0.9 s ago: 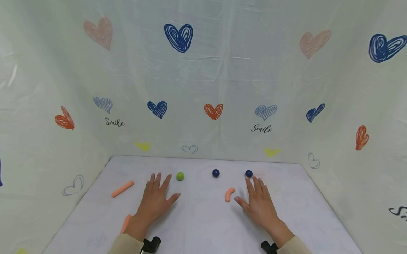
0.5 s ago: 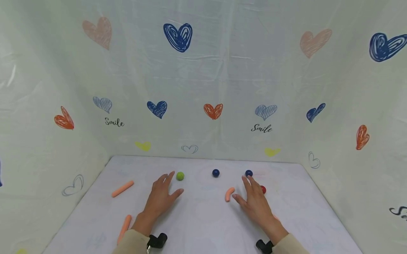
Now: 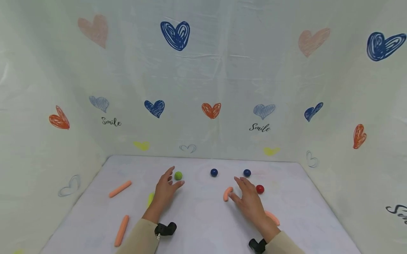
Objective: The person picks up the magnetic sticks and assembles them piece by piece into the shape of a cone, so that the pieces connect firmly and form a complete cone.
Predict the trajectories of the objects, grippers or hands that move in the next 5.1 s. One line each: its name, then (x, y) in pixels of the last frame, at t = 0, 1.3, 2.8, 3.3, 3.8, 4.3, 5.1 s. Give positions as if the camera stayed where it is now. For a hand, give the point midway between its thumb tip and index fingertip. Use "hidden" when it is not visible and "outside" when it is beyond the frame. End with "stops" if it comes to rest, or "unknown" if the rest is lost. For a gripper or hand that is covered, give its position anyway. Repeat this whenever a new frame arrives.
green magnetic ball: (178, 176) (180, 183) (190, 198) (194, 202) stops
peach curved magnetic stick: (226, 193) (225, 192) (220, 195) (215, 197) stops
left hand: (175, 176) (180, 181) (189, 197) (194, 204) stops
right hand: (231, 188) (224, 190) (211, 194) (210, 197) (208, 202) (210, 201) (212, 200)

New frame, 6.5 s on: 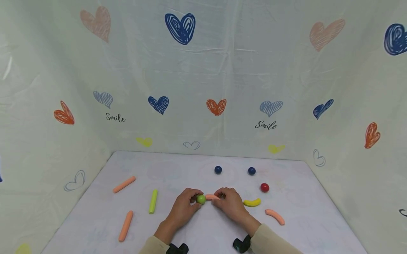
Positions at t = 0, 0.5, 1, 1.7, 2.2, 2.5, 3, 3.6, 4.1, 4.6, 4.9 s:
green magnetic ball: (201, 200) (202, 198) (204, 197) (207, 199) (208, 199) (211, 204) (210, 207) stops
peach curved magnetic stick: (214, 198) (214, 201) (213, 207) (207, 214) (206, 212) (200, 210) stops
peach curved magnetic stick: (276, 215) (276, 215) (276, 215) (276, 215) (276, 215) (276, 215) (276, 215) (276, 215) (274, 216) (272, 216) (265, 217)
left hand: (200, 202) (201, 200) (200, 200) (205, 205) (204, 213) (201, 213) stops
right hand: (211, 201) (211, 204) (210, 207) (212, 207) (208, 201) (209, 206) (207, 211) (224, 203) (260, 204) (270, 216) (265, 217)

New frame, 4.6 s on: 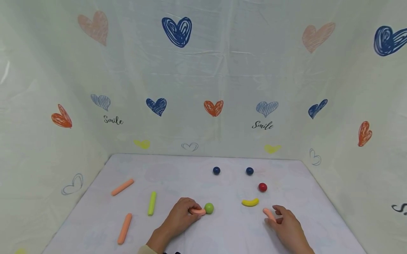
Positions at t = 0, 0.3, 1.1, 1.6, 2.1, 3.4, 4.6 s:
peach curved magnetic stick: (270, 215) (264, 216) (264, 215) (264, 214) (265, 213) (264, 208) (220, 201)
right hand: (268, 215) (264, 217) (260, 216) (260, 215) (260, 215) (260, 209) (215, 204)

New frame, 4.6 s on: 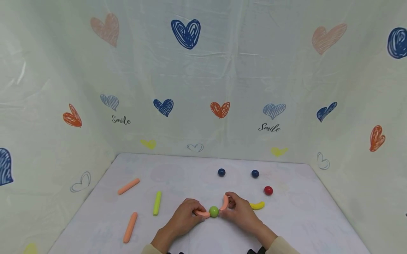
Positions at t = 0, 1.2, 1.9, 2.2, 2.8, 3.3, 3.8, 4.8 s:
green magnetic ball: (214, 212) (214, 212) (218, 213) (220, 212) stops
peach curved magnetic stick: (202, 214) (203, 215) (206, 215) (208, 215) (208, 216) (208, 220) stops
left hand: (205, 218) (204, 220) (209, 220) (212, 221) (210, 220) (207, 208) (208, 181) (221, 173)
right hand: (220, 205) (217, 206) (219, 208) (217, 214) stops

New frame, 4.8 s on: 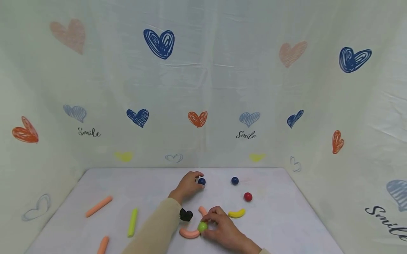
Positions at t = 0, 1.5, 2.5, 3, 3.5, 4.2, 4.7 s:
dark blue magnetic ball: (202, 182) (196, 187) (192, 207) stops
left hand: (201, 183) (196, 189) (192, 211) (193, 212) (193, 212) (193, 210) (188, 214)

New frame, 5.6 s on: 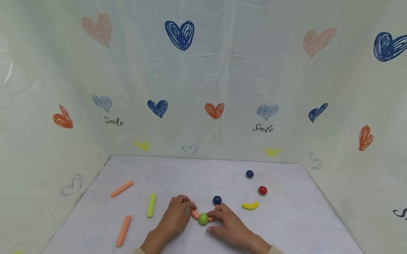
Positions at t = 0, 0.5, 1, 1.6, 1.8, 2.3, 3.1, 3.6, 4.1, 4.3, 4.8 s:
green magnetic ball: (203, 219) (201, 216) (192, 210) hidden hidden hidden hidden hidden hidden hidden hidden
peach curved magnetic stick: (193, 211) (193, 204) (192, 196) (195, 195) stops
peach curved magnetic stick: (214, 214) (213, 214) (201, 217) stops
dark blue magnetic ball: (217, 200) (215, 200) (213, 210) (211, 214) stops
yellow curved magnetic stick: (251, 207) (251, 207) (251, 207) (251, 207) (251, 207) (251, 207) (249, 204) (248, 201) (249, 200) (245, 200) (227, 204)
left hand: (192, 216) (201, 220) (193, 213) (203, 220) stops
right hand: (204, 225) (215, 206) (211, 212) (209, 217) (209, 218) (212, 215) (248, 206) (245, 204) (244, 203) (241, 202) (222, 207)

